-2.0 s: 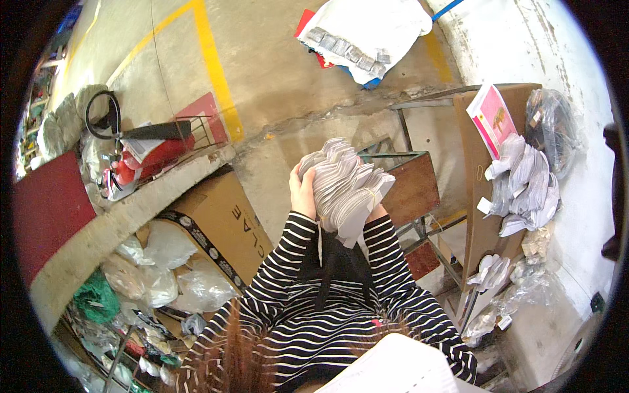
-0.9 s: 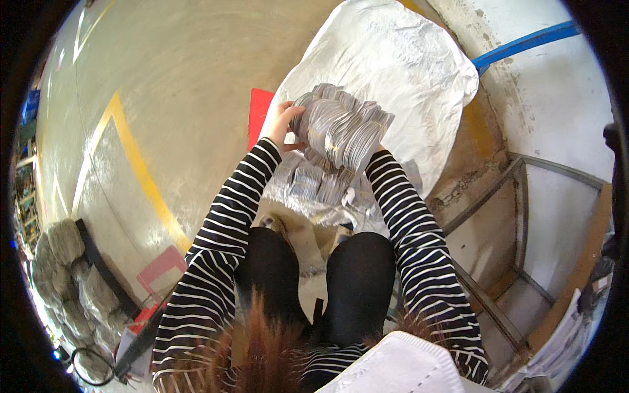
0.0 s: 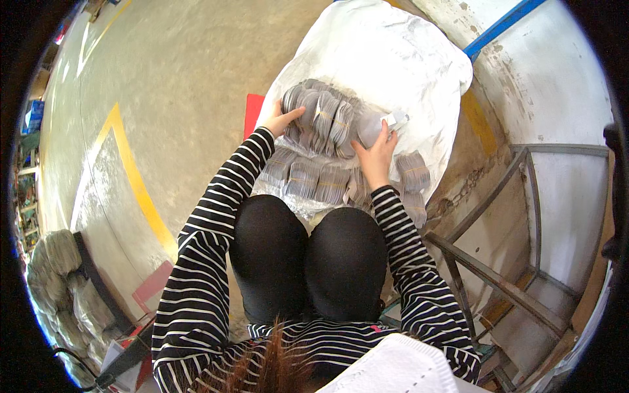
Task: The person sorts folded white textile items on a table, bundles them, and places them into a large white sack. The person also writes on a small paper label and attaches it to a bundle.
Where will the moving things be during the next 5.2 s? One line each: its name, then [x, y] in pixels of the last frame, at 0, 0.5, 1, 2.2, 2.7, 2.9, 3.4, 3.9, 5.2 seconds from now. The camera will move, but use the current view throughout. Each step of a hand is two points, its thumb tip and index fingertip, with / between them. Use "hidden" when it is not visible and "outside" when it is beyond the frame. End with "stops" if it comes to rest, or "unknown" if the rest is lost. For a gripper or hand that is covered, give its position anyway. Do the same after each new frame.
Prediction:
left hand: [307, 109]/[285, 97] [305, 110]/[289, 99] [297, 121]/[280, 98] [290, 131]/[274, 121] [256, 222]/[258, 202] [272, 337]/[281, 327] [281, 381]/[278, 367] [364, 357]/[360, 338] [533, 369]/[535, 355]
right hand: [354, 139]/[390, 120] [372, 136]/[382, 128] [338, 125]/[350, 102] [291, 126]/[280, 110] [245, 217]/[238, 186] outside/[326, 385] outside outside [540, 379]/[544, 376]

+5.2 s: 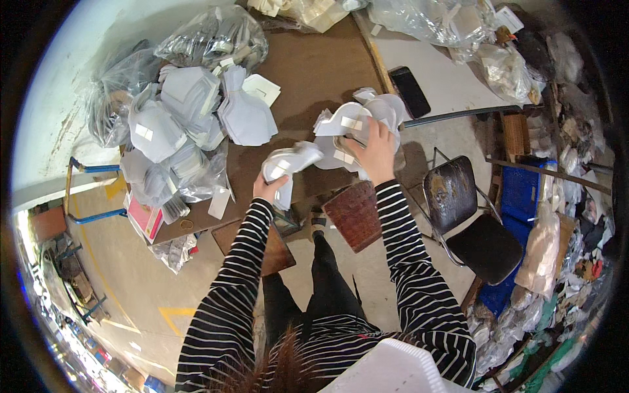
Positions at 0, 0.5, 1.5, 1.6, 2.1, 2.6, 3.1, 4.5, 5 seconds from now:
stack of white fabric bundles: [290, 165] [282, 198] [268, 183] [274, 169] [269, 166] [267, 172] [274, 165] [270, 170] [277, 162]
small white fabric bundle with label: [342, 126] [292, 173] hidden hidden hidden hidden hidden hidden hidden
small rubber-banded white fabric bundle: hidden [328, 128] [289, 171] [275, 157] [265, 154] hidden hidden hidden hidden
small white fabric bundle: hidden [358, 140] [358, 140] [358, 140] [351, 143] [254, 161] [263, 153] hidden hidden
small white fabric bundle: [389, 110] [389, 110] [389, 110] [389, 110] [389, 110] [389, 110] [336, 131] hidden hidden
small white fabric bundle: hidden [388, 104] [388, 104] [388, 104] [388, 104] [388, 104] [388, 104] [259, 123] [276, 154]
left hand: [286, 176]/[275, 166] [281, 180]/[269, 154] [286, 190]/[274, 169] [272, 173]/[261, 162] [264, 174]/[237, 165] [243, 162]/[245, 158] [258, 156]/[253, 146] [245, 156]/[246, 146] [255, 163]/[250, 145]
right hand: [352, 138]/[369, 119] [324, 173]/[302, 151] [295, 204]/[300, 162] [325, 171]/[349, 139] [347, 158]/[372, 152] [357, 136]/[378, 120] [356, 141]/[376, 124] [278, 150]/[267, 119] [321, 132]/[315, 139]

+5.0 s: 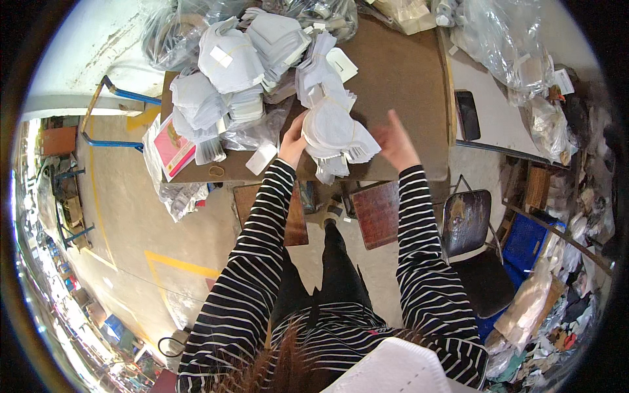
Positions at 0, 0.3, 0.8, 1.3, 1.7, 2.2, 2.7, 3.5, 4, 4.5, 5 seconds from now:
stack of white fabric bundles: [334, 136] [327, 138] [313, 166] [223, 264] [183, 273] [155, 207] [176, 168] [177, 157] stops
small white fabric bundle: [334, 128] [323, 136] hidden hidden hidden hidden hidden hidden hidden hidden hidden
left hand: [313, 130]/[311, 112] [303, 140]/[301, 120] [291, 173]/[289, 154] [183, 287]/[196, 260] [158, 304]/[160, 277] [145, 229]/[143, 215] [166, 181]/[162, 175] [180, 153]/[177, 154] [184, 176]/[173, 169] [182, 259]/[186, 251] [171, 223]/[174, 217]
right hand: [381, 122]/[372, 126] [349, 139]/[338, 130] [328, 155]/[327, 151] [237, 244]/[234, 239] [197, 258]/[199, 260] [156, 193]/[159, 201] [182, 157]/[185, 163] [171, 148]/[176, 141] [183, 141]/[191, 135] [188, 229]/[191, 225] [238, 240]/[244, 240]

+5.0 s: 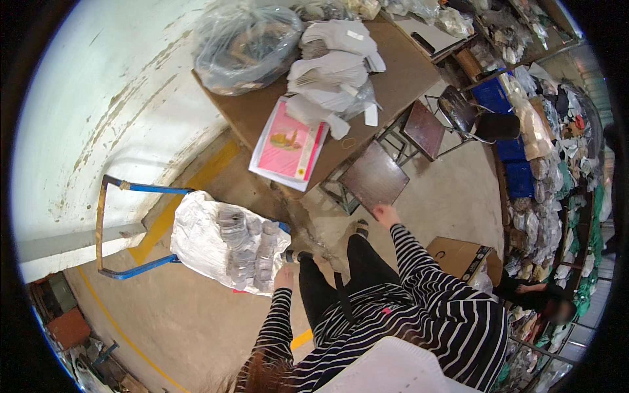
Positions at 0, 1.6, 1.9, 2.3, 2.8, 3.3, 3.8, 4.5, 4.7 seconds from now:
blue pen: hidden [390, 105] [389, 107] [388, 106] [388, 105] [395, 88] [382, 103] stops
left hand: [292, 270]/[288, 266] [362, 138]/[360, 133] [363, 139]/[359, 133] [361, 138]/[359, 131] [361, 138]/[359, 132] [365, 135]/[357, 126] [351, 188]/[340, 178] [361, 306]/[358, 305] [314, 309]/[313, 308]
right hand: [374, 210]/[375, 210] [367, 119]/[378, 118] [367, 119]/[377, 117] [366, 117]/[376, 116] [366, 116]/[376, 115] [382, 95]/[381, 96] [387, 102]/[384, 90] [395, 173]/[393, 170] [400, 206]/[397, 205]

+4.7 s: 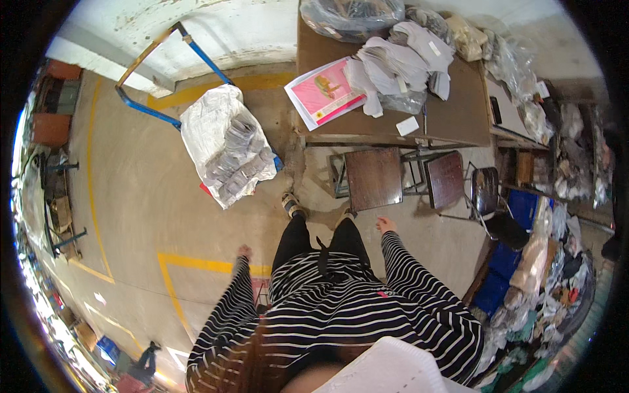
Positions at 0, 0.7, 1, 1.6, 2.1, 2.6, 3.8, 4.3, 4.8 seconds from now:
bundle of long curved grey-white fabric pieces: [425, 44] [425, 44] [425, 44] [425, 39] [303, 35] [269, 91] [278, 42] [287, 36] [286, 39]
left hand: [246, 241]/[247, 241] [289, 204]/[291, 200] [275, 176]/[273, 175] [303, 151]/[302, 149] [303, 42]/[315, 39] [260, 80]/[287, 72] [277, 74]/[291, 54] [288, 69]/[301, 47] [288, 71]/[298, 51]
right hand: [378, 218]/[377, 216] [381, 181]/[383, 178] [431, 77]/[442, 78] [413, 53]/[429, 43] [330, 72]/[344, 44] [299, 61]/[300, 43] [319, 34]/[319, 9] [324, 32]/[322, 11] [324, 32]/[324, 13]

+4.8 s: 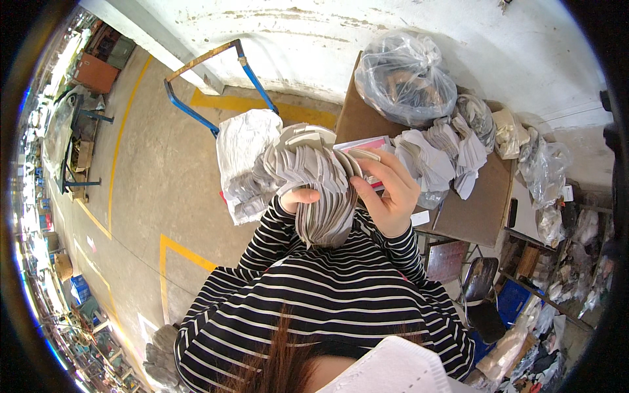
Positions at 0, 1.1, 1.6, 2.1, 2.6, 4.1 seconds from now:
bundle of long curved grey-white fabric pieces: [316, 185] [322, 174] [324, 172] [322, 172] [330, 175] [329, 172]
left hand: [315, 196]/[334, 163] [320, 188]/[337, 154] [321, 185]/[339, 150] [319, 184]/[336, 148] [326, 187]/[337, 153] [332, 182]/[341, 150]
right hand: [355, 179]/[361, 161] [352, 177]/[365, 144] [355, 173]/[367, 143] [359, 170]/[365, 145] [378, 156]/[380, 134] [356, 154]/[370, 137]

